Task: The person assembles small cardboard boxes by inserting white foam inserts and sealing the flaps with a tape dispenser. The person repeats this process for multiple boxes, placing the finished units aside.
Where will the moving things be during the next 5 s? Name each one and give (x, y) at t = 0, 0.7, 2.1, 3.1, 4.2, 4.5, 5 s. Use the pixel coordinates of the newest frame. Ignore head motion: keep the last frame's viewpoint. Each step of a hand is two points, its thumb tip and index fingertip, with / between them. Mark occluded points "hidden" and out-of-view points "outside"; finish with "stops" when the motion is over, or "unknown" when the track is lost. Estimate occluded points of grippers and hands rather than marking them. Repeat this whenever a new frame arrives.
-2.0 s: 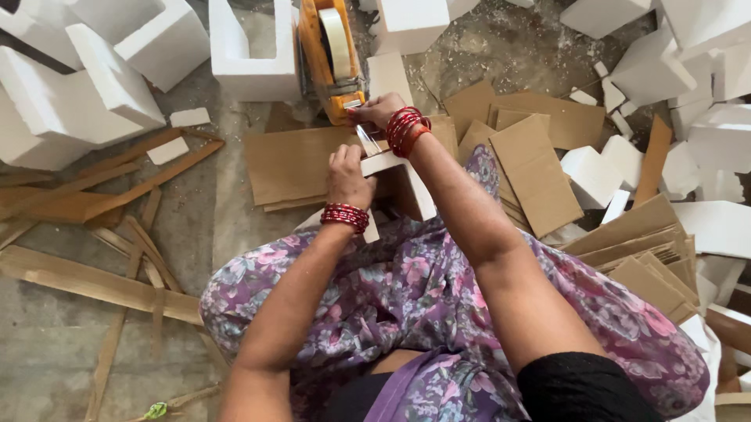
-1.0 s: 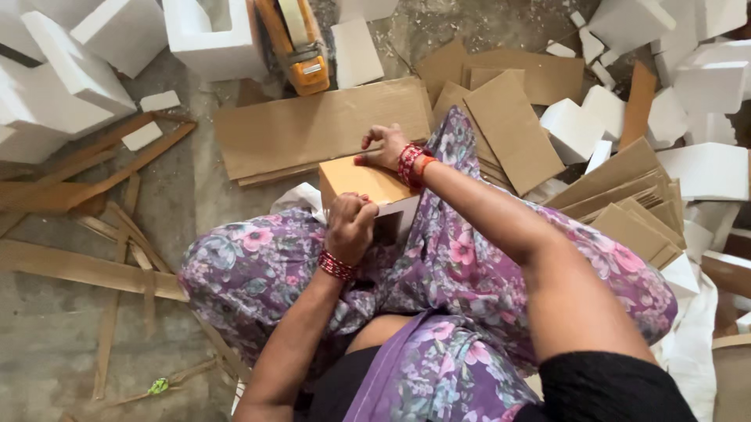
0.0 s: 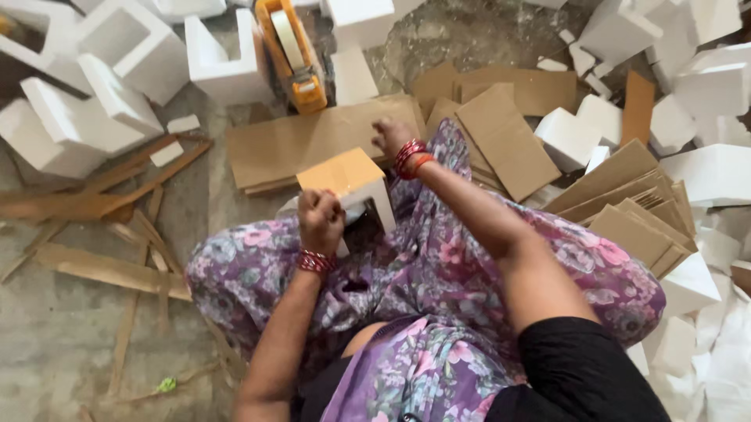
white U-shaped foam insert: hidden hidden (354, 55) (381, 110) (341, 133) (315, 143) (314, 143)
long brown cardboard strip: (319, 138) (319, 138) (319, 138) (313, 144) (285, 155) (268, 157) (271, 153)
left hand: (338, 209)/(334, 210) (341, 201)/(338, 199) (348, 96)/(346, 92) (249, 154)/(227, 139) (237, 150)/(229, 141) (253, 147)/(245, 143) (272, 156)/(265, 139)
right hand: (369, 135)/(368, 128) (338, 189)/(336, 179) (501, 62)/(497, 28) (411, 106)/(416, 55) (374, 130)/(367, 77) (347, 141)/(336, 90) (346, 138)/(332, 88)

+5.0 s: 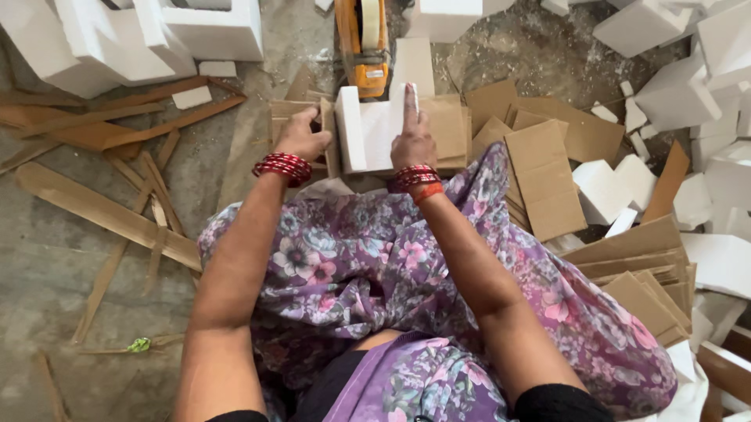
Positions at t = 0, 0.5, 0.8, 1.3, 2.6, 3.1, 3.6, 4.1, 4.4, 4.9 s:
white U-shaped foam insert: (373, 132) (377, 129) (379, 130) (383, 130) (376, 145) (375, 140) (365, 136) (387, 137) (389, 131) (392, 130)
long brown cardboard strip: (327, 131) (438, 125) (443, 121) (435, 127) (402, 166) (394, 182) (370, 180) (395, 178) hidden hidden
orange-faced cardboard sheet: (544, 179) (544, 179) (544, 179) (544, 179) (544, 179) (544, 179) (544, 179) (545, 175) (539, 171) (585, 135)
left hand: (328, 134)/(324, 114) (355, 126)/(336, 97) (354, 124)/(347, 81) (359, 123)/(363, 98) (377, 193)/(396, 118) (369, 192)/(393, 112) (360, 193)/(379, 110) (371, 184)/(391, 105) (374, 180)/(396, 106) (380, 178)/(402, 103)
right hand: (405, 137)/(411, 83) (397, 135)/(416, 82) (397, 130)/(424, 91) (447, 132)/(462, 127) (380, 113)/(361, 92) (406, 201)/(396, 154) (378, 179)/(376, 165) (528, 184)/(573, 147) (510, 195)/(556, 158) (611, 151)/(621, 137)

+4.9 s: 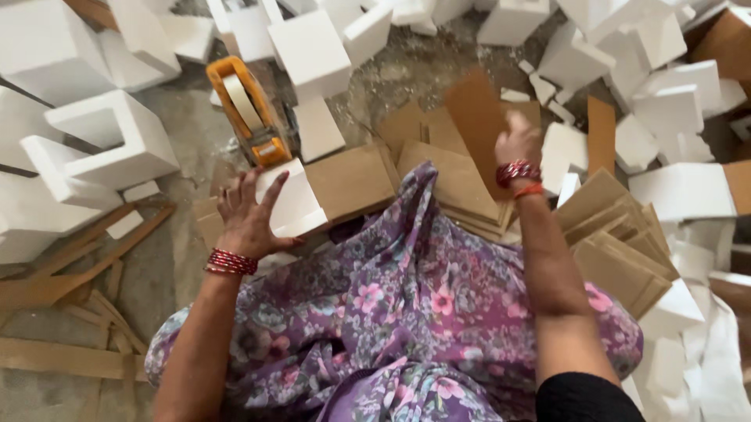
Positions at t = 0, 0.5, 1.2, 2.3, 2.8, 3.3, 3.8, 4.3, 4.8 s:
white U-shaped foam insert: (290, 202) (279, 222) hidden hidden (292, 195) (303, 197) (287, 218) (272, 238) (271, 243)
orange-faced cardboard sheet: (481, 129) (307, 186) (292, 192) (295, 182) (287, 74) outside (299, 171) (298, 177) (306, 181)
left hand: (299, 247)/(286, 177) (303, 253)/(283, 188) (294, 231)/(278, 182) (300, 219)/(288, 179) (303, 236)/(284, 173) (315, 238)/(299, 170) (302, 227)/(287, 180) (286, 202)/(261, 174) (276, 202)/(261, 174)
right hand: (506, 135)/(509, 120) (334, 176)/(325, 165) (319, 199)/(311, 168) (318, 188)/(315, 171) (332, 101)/(323, 84) outside (322, 185)/(318, 173) stops

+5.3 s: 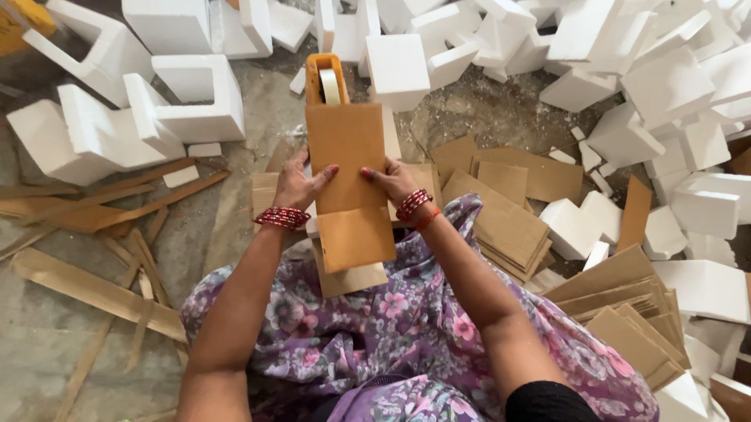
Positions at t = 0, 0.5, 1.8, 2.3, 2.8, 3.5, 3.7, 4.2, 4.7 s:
white U-shaped foam insert: (312, 223) (315, 219) (320, 216) (318, 217) hidden hidden hidden (319, 218) (348, 217)
orange-faced cardboard sheet: (350, 185) (354, 195) (355, 200) (354, 201) (353, 195) (351, 176) (352, 182) (349, 183) (347, 195)
left hand: (338, 171)/(326, 148) (331, 170)/(326, 145) (337, 165)/(336, 149) (334, 161)/(333, 147) (333, 159)/(332, 145) (337, 160)/(329, 144) (335, 165)/(324, 149) (331, 159)/(331, 149) (329, 177)/(334, 168)
right hand: (366, 170)/(362, 162) (361, 170)/(358, 164) (370, 168)/(366, 160) (367, 168)/(365, 158) (368, 183)/(371, 169) (367, 172)/(370, 155) (362, 185)/(367, 160) (358, 194)/(362, 182) (354, 199)/(357, 196)

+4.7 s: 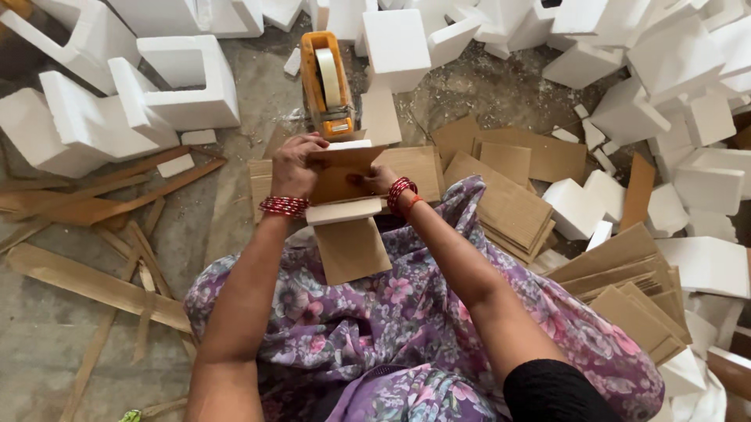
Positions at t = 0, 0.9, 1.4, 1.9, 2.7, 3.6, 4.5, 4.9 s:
white U-shaped foam insert: (345, 199) (348, 193) (345, 184) (354, 184) (358, 183) stops
long brown cardboard strip: (351, 249) (353, 251) (351, 248) (357, 245) (366, 242) (368, 241) (365, 237) (363, 238)
orange-faced cardboard sheet: (344, 176) (343, 188) (343, 178) (357, 179) (363, 178) (365, 176) (361, 173) (359, 171)
left hand: (325, 158)/(329, 149) (329, 162)/(331, 135) (326, 156)/(331, 140) (330, 164)/(347, 135) (340, 154)/(355, 140) (343, 153)/(355, 133) (340, 151)/(350, 130) (335, 153)/(348, 131)
right hand: (351, 180)/(354, 176) (346, 188)/(370, 187) (370, 154)/(369, 120) (364, 158)/(360, 132) (357, 158)/(359, 125) (361, 156)/(363, 135) (358, 151)/(360, 131) (351, 155)/(355, 132)

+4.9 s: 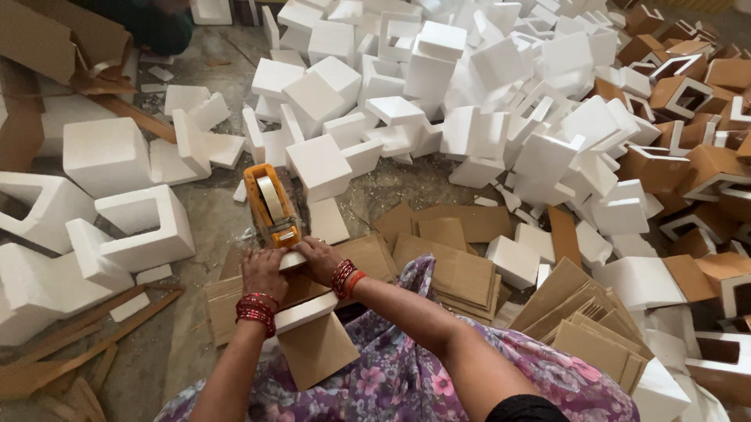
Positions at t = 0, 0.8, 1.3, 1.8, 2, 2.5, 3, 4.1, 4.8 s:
white U-shaped foam insert: (302, 291) (297, 296) (295, 294) (282, 297) (283, 296) (282, 306) (284, 301) (287, 303) (284, 309)
long brown cardboard strip: (317, 349) (308, 353) (299, 334) (286, 334) (287, 335) (288, 345) (291, 356) (291, 358) (290, 362)
orange-faced cardboard sheet: (302, 285) (295, 292) (293, 291) (284, 293) (283, 292) (281, 302) (284, 297) (284, 300) (283, 305)
left hand: (276, 273)/(284, 252) (266, 279)/(285, 254) (267, 278)/(284, 255) (260, 285)/(275, 259) (256, 282)/(273, 260) (261, 293)/(277, 268) (262, 290)/(276, 263) (259, 290)/(275, 264) (255, 299)/(271, 272)
right hand: (291, 272)/(290, 251) (348, 374)/(328, 365) (319, 321)/(310, 315) (299, 325)/(290, 305) (296, 329)/(287, 310) (298, 337)/(287, 312) (267, 221)/(273, 228) (305, 300)/(305, 297) (292, 240)/(295, 246)

